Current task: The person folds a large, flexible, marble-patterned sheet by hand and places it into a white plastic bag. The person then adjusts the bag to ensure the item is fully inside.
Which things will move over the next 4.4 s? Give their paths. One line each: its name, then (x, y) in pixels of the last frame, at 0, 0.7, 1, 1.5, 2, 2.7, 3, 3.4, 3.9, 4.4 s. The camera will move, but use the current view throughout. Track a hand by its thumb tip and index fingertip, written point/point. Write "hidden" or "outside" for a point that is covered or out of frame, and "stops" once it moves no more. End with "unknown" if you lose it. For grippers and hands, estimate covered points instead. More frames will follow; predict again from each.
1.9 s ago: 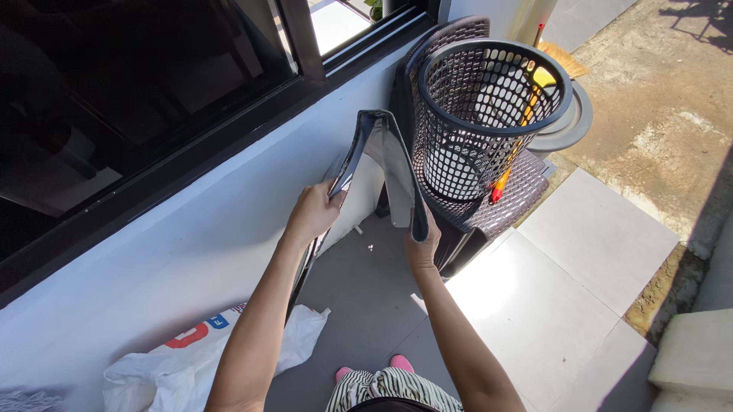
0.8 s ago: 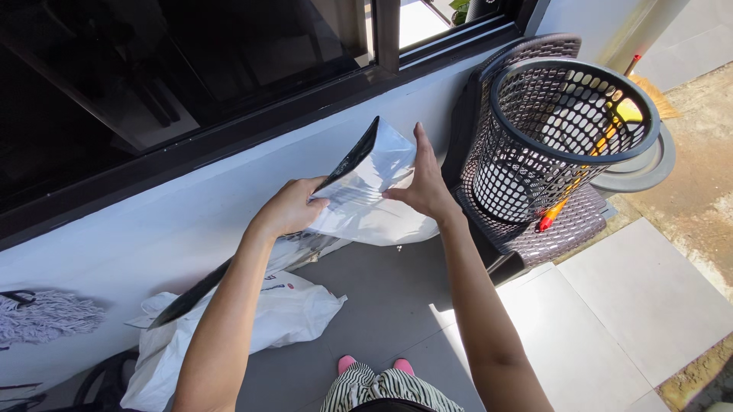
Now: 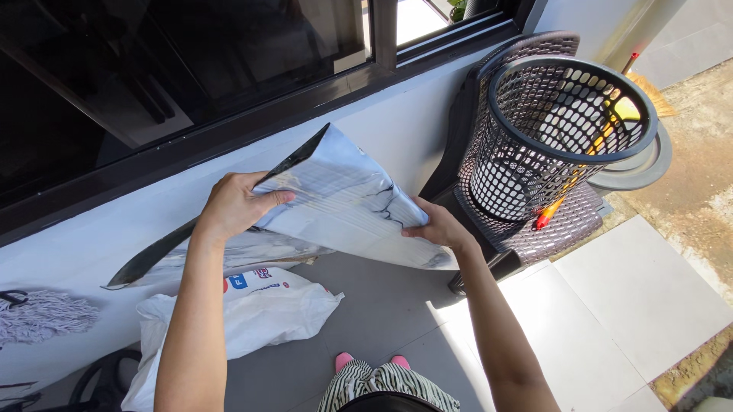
marble-patterned sheet: (338, 206) (340, 218) (360, 236) (371, 223) (370, 210) (364, 199) (345, 214) (345, 193) (346, 177) (352, 226)
left hand: (293, 201)/(285, 190) (312, 209)/(302, 192) (346, 225)/(334, 205) (318, 243)/(301, 201) (334, 219)/(311, 221) (311, 198)/(308, 214) (275, 163)/(304, 170) (317, 172)/(324, 175) (328, 175)/(330, 160) (342, 213)/(349, 192)
right hand: (401, 236)/(401, 209) (405, 252)/(409, 237) (389, 230)/(393, 200) (427, 213)/(428, 202) (426, 192)/(429, 185) (433, 184)/(437, 182) (388, 215)/(389, 197) (361, 235)/(355, 204) (335, 255)/(332, 215) (362, 224)/(369, 182)

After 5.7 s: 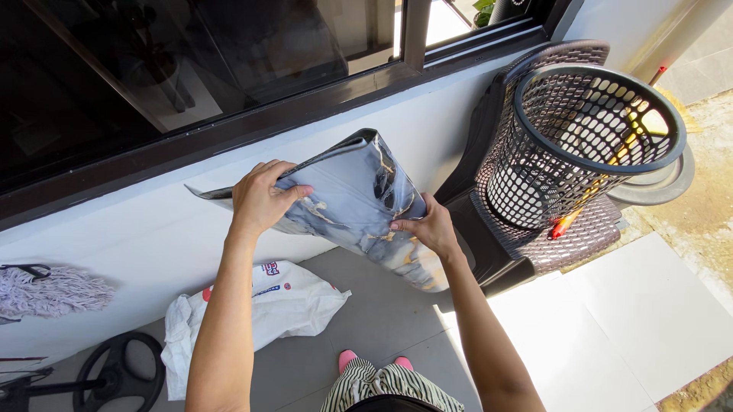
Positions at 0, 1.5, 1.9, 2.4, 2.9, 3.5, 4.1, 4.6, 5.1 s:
marble-patterned sheet: (355, 206) (364, 225) (372, 224) (382, 222) (373, 223) (378, 227) (380, 231) (391, 233) (382, 235)
left hand: (314, 191)/(294, 168) (339, 207)/(325, 179) (202, 222)/(190, 212) (200, 239)/(233, 221) (232, 242)/(248, 228) (335, 257)/(283, 198) (356, 226)/(319, 201) (318, 232)/(265, 193) (339, 196)/(310, 176)
right hand: (391, 227)/(409, 207) (391, 223)/(396, 204) (430, 206)/(435, 185) (448, 200)/(450, 180) (445, 198)/(450, 186) (419, 207)/(426, 190) (407, 212)/(417, 196) (441, 213)/(443, 193) (426, 216)/(429, 192)

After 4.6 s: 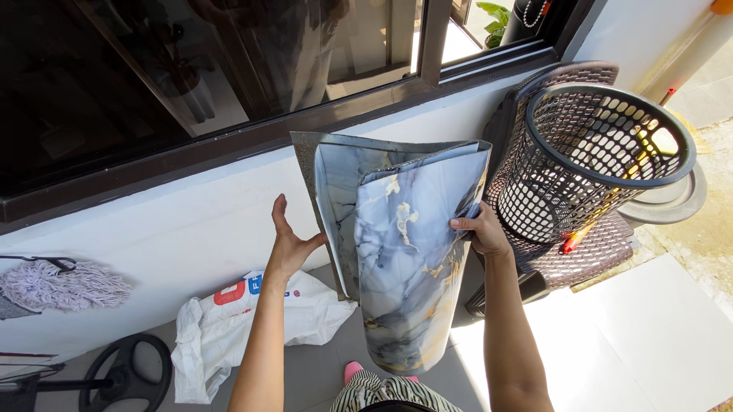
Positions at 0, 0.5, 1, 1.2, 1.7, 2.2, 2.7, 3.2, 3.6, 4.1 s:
marble-patterned sheet: (401, 240) (392, 241) (395, 238) (394, 238) (392, 227) (393, 227) (385, 226) (374, 223) (378, 217) (378, 202)
left hand: (331, 235)/(281, 196) (352, 202)/(326, 181) (258, 195)/(273, 182) (262, 203)/(289, 201) (303, 223)/(298, 197) (314, 230)/(313, 213) (348, 248)/(332, 225) (335, 232)/(304, 217) (341, 226)/(324, 224) (378, 222)/(314, 190)
right hand: (451, 222)/(453, 203) (436, 225)/(439, 202) (450, 217)/(454, 204) (451, 216)/(455, 199) (454, 202)/(461, 189) (452, 198)/(460, 186) (436, 197)/(447, 187) (420, 222)/(425, 198) (418, 216)/(428, 203) (408, 213)/(418, 199)

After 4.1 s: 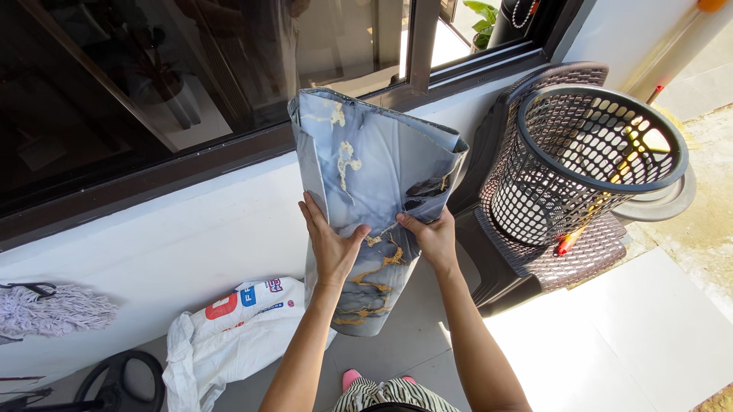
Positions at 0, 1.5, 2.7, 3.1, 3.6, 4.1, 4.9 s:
marble-patterned sheet: (369, 206) (369, 234) (359, 243) (353, 244) (348, 241) (354, 239) (348, 257)
left hand: (369, 226)/(303, 195) (339, 223)/(318, 214) (387, 234)/(348, 213) (346, 272)/(325, 244) (347, 258)/(322, 239) (298, 289)/(284, 245) (301, 301)/(285, 237)
right hand: (399, 216)/(409, 202) (403, 218)/(414, 194) (339, 189)/(360, 192) (386, 169)/(399, 181) (352, 262)/(338, 218) (367, 253)/(367, 209) (342, 270)/(330, 247)

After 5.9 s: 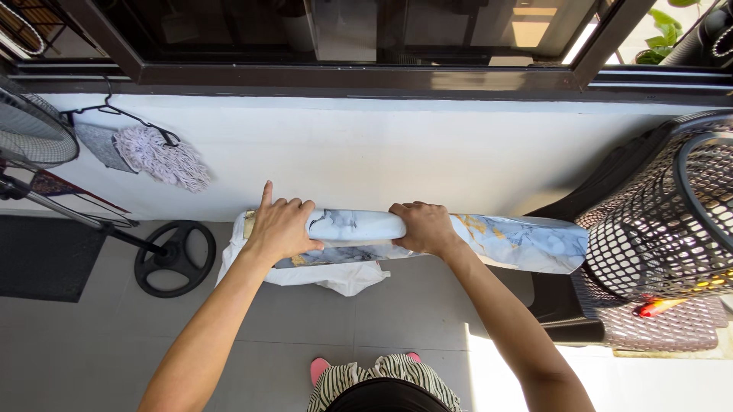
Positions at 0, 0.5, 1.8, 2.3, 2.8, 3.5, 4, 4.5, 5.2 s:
marble-patterned sheet: (401, 235) (333, 239) (247, 230) (247, 246) (263, 218) (288, 186) (295, 184) (271, 179) (266, 194)
left hand: (320, 252)/(306, 212) (296, 263)/(291, 214) (249, 238)/(242, 205) (278, 245)/(276, 211) (256, 225)/(257, 200) (237, 195)/(249, 167) (279, 220)/(273, 191) (280, 208)/(274, 191) (262, 208)/(257, 193)
right hand: (396, 242)/(395, 214) (323, 249)/(317, 222) (308, 245)/(299, 189) (288, 241)/(288, 209) (293, 193)/(314, 131) (287, 131)/(316, 93) (266, 152)/(287, 109) (263, 176)/(241, 107) (212, 200)/(216, 169)

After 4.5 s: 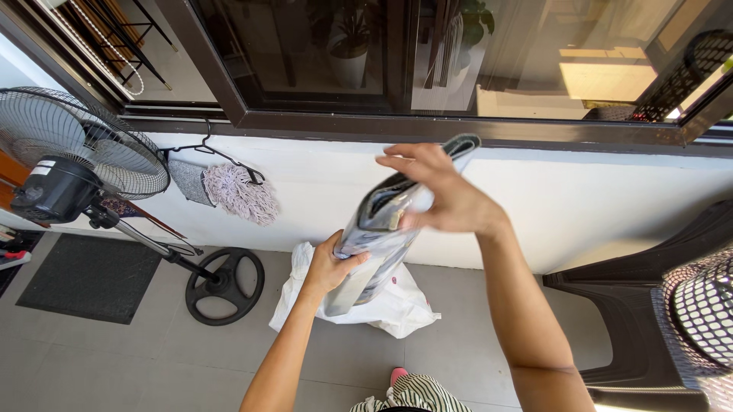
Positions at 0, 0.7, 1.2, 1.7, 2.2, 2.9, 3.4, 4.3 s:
marble-patterned sheet: (378, 229) (374, 244) (351, 250) (352, 245) (345, 242) (345, 240) (328, 240) (259, 232)
left hand: (370, 254)/(362, 235) (360, 255)/(352, 239) (347, 270)/(325, 223) (329, 248)/(318, 230) (326, 268)/(299, 231) (324, 271)/(298, 234) (312, 269)/(284, 253) (251, 253)/(232, 224)
right hand: (397, 233)/(380, 167) (335, 253)/(342, 223) (346, 256)/(348, 228) (347, 250)/(346, 214) (352, 237)/(363, 208) (356, 229)/(372, 201) (334, 227)/(343, 198) (257, 237)/(264, 206)

